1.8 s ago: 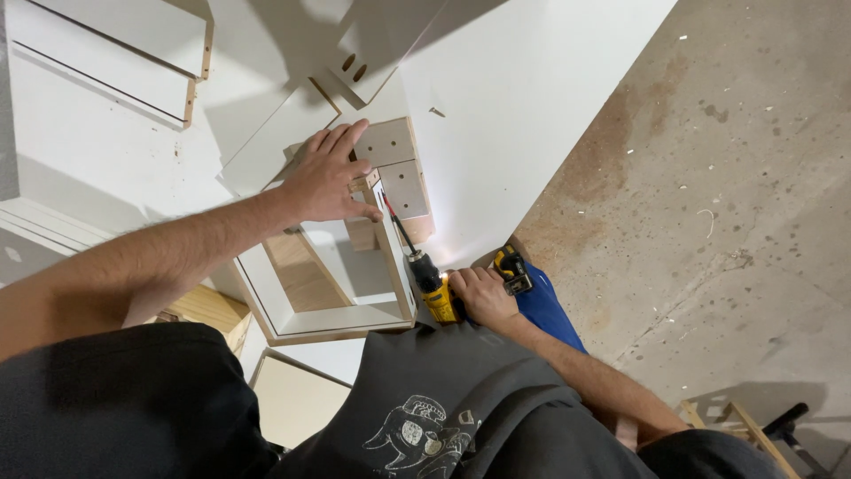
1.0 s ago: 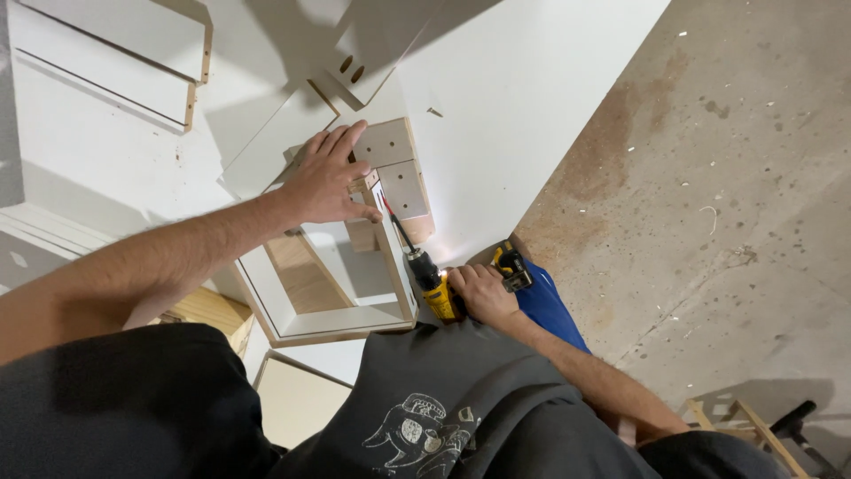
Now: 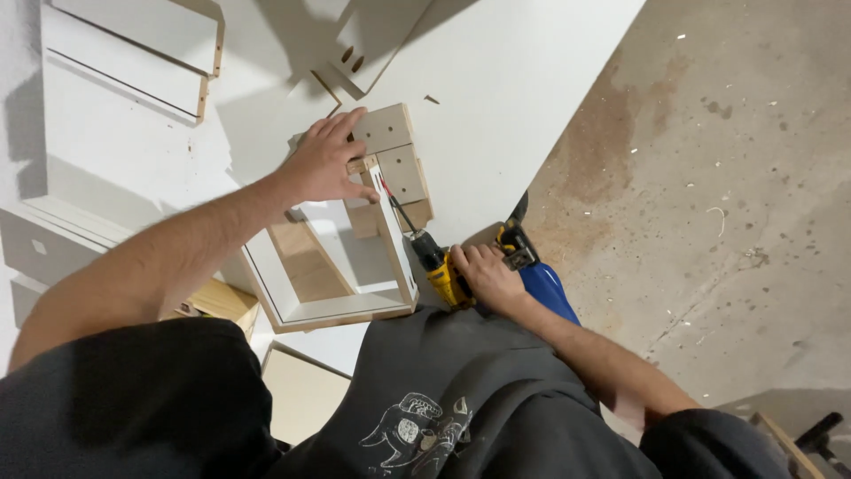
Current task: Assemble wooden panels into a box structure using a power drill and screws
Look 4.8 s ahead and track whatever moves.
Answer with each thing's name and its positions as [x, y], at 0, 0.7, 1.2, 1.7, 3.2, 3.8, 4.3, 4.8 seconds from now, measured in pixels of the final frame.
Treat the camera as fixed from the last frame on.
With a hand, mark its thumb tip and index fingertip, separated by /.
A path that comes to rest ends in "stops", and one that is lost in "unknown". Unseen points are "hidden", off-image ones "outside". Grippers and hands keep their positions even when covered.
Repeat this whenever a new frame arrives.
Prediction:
yellow and black cordless drill: [445, 274] [529, 304] [537, 319] [500, 341] [458, 312] [444, 292] stops
small metal screw: [431, 98] [431, 98] [475, 173] [401, 246] [403, 222] [378, 183] stops
left hand: [377, 205]/[358, 161] [410, 112]/[414, 106] [473, 175]/[470, 164] [391, 229]/[390, 225] [398, 210]/[395, 209] [367, 198]/[364, 127] [367, 201]/[358, 121] [368, 202]/[358, 121]
right hand: [465, 264]/[457, 250] [524, 314]/[538, 276] [536, 313]/[539, 283] [495, 338]/[489, 309] [477, 300]/[464, 287] [460, 279]/[450, 266] stops

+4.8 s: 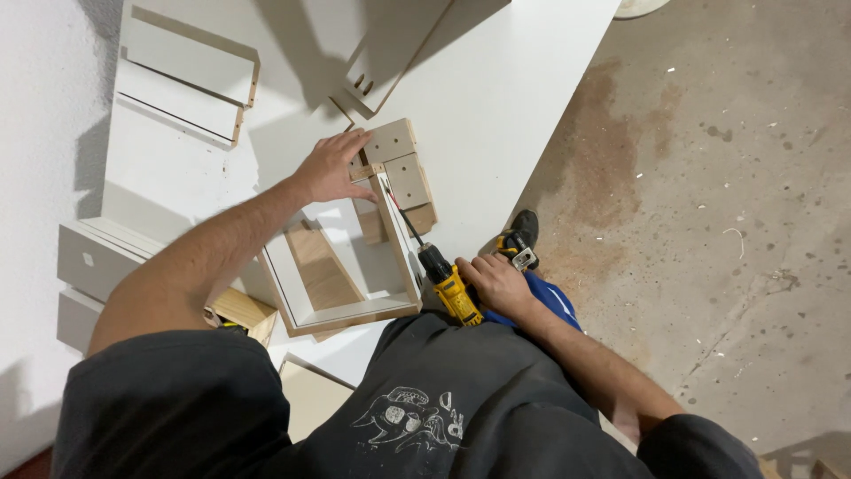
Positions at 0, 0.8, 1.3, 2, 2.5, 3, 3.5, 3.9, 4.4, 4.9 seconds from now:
yellow and black cordless drill: [452, 287] [455, 290] [452, 290] [449, 285] [446, 282] [443, 279] [442, 278] stops
left hand: [379, 206]/[371, 136] [378, 206]/[373, 141] [378, 204]/[373, 140] [377, 206]/[364, 171] stops

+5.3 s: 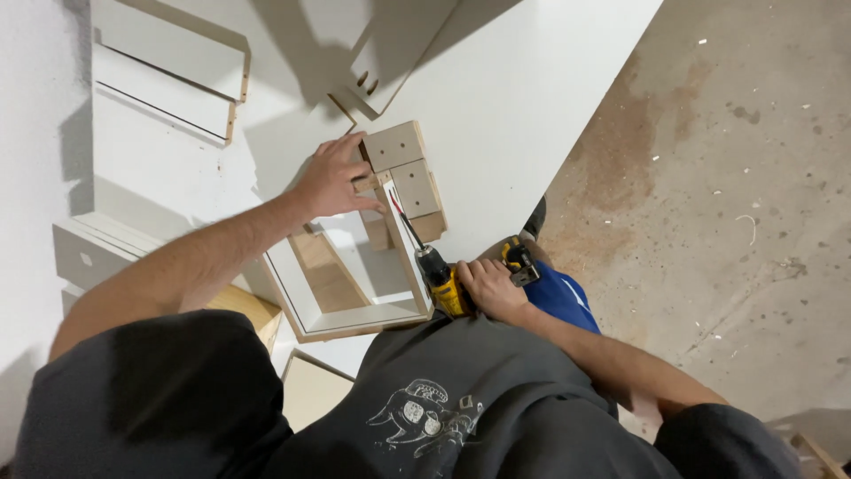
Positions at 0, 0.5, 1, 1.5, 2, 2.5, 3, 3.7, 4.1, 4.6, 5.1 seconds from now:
yellow and black cordless drill: [444, 286] [461, 301] [473, 328] [394, 259] [440, 198] [451, 177] [495, 91] [501, 65] stops
white wooden drawer frame: [346, 259] [346, 259] [346, 259] [346, 259] [346, 259] [346, 259] [341, 261] [341, 248] [331, 227] [319, 235] [319, 241]
wooden corner jig with white blocks: [400, 180] [400, 180] [400, 180] [400, 180] [400, 180] [400, 180] [400, 180] [388, 184] [402, 214] [396, 255] [396, 255]
left hand: [381, 212]/[364, 178] [383, 217]/[365, 178] [377, 215]/[346, 174] [438, 362]/[443, 360] [389, 358]/[399, 343] [386, 340]/[395, 324] [411, 310]/[406, 307] [435, 289]/[423, 290] [394, 305]/[381, 303] [419, 210]/[410, 205] [421, 217]/[417, 210]
right hand: [466, 275]/[468, 273] [480, 279]/[472, 267] [496, 293]/[488, 271] [423, 208]/[433, 207] [460, 166]/[466, 174] [476, 151]/[472, 145] [507, 68]/[497, 56] [433, 148]/[416, 120] [468, 195]/[444, 166] [406, 219]/[403, 214] [411, 207]/[411, 194]

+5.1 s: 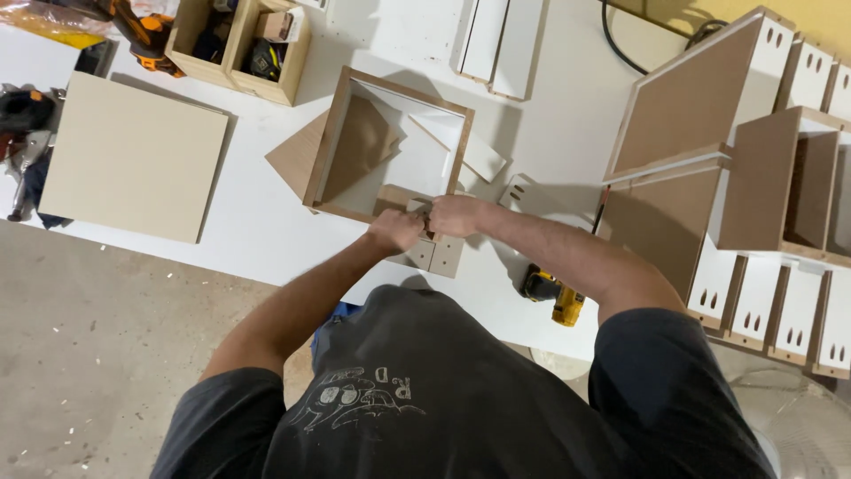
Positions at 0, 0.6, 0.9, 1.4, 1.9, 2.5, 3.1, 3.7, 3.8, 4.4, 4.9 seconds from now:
left hand: [416, 236]/[416, 231] [408, 238]/[407, 236] [407, 239]/[404, 240] [407, 242]/[404, 240] [416, 232]/[411, 235] [407, 238]/[407, 239] [393, 241]/[387, 232] [391, 238]/[382, 237] [389, 238]/[381, 238] [398, 259]/[403, 216] [397, 258]/[404, 218]
right hand: [434, 230]/[446, 229] [426, 234]/[433, 233] [430, 236]/[435, 237] [430, 241]/[435, 234] [427, 231]/[424, 226] [429, 233]/[430, 233] [447, 172]/[446, 195] [447, 150]/[447, 181] [446, 150]/[447, 181] [444, 157]/[446, 183] [444, 160]/[445, 184]

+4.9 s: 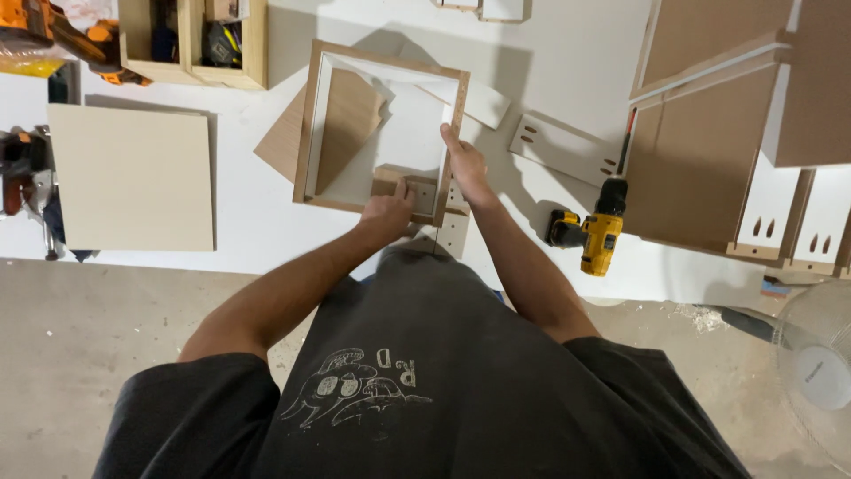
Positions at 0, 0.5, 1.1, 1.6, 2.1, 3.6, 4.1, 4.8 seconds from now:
left hand: [412, 235]/[411, 191] [405, 226]/[407, 210] [400, 234]/[406, 211] [425, 220]/[415, 215] [418, 218]/[410, 218] [415, 227]/[414, 220] stops
right hand: [440, 123]/[449, 144] [431, 135]/[447, 144] [457, 169]/[458, 175] [420, 253]/[421, 249] [421, 245]/[429, 245] [430, 146]/[440, 161] [430, 242]/[438, 244] [442, 175]/[446, 181]

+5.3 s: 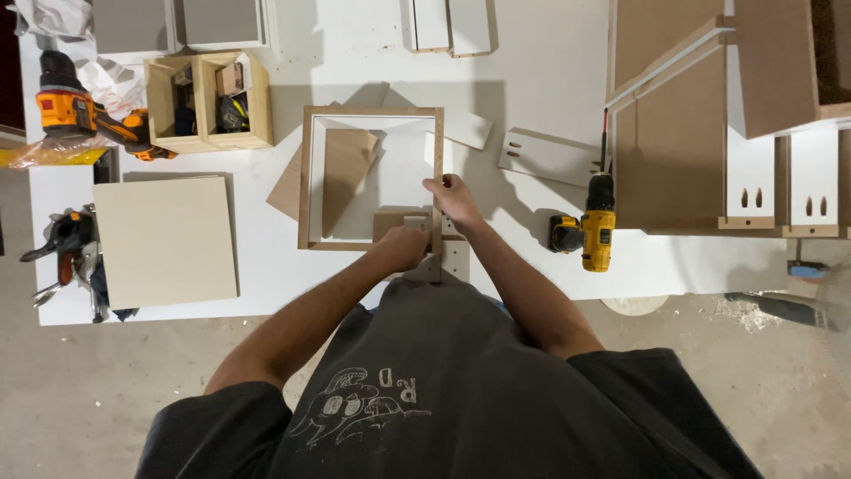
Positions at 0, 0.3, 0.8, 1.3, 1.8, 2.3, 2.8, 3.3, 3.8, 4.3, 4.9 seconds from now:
white wooden drawer frame: [372, 180] [370, 180] [372, 177] [374, 181] [378, 173] [386, 167] [392, 161] [400, 154] [403, 157] [405, 172] [404, 173]
wooden corner jig with white blocks: [424, 241] [424, 241] [424, 241] [424, 241] [422, 248] [417, 254] [402, 257] [389, 254] stops
left hand: [426, 255]/[422, 244] [425, 254]/[421, 246] [429, 251]/[428, 243] [320, 200]/[313, 206] [408, 288]/[408, 273] [451, 283]/[448, 273] [408, 309]/[414, 278] [398, 300]/[399, 277] [377, 221]/[359, 223] [381, 250]/[367, 245] [401, 263]/[388, 258]
right hand: [422, 178]/[433, 190] [421, 176]/[441, 185] [421, 214]/[442, 218] [422, 226]/[444, 213] [435, 219]/[447, 217] [443, 204]/[456, 201] [452, 195]/[463, 189] [462, 184]/[475, 176] [463, 183]/[481, 172] [457, 167]/[478, 171] [474, 137]/[484, 157]

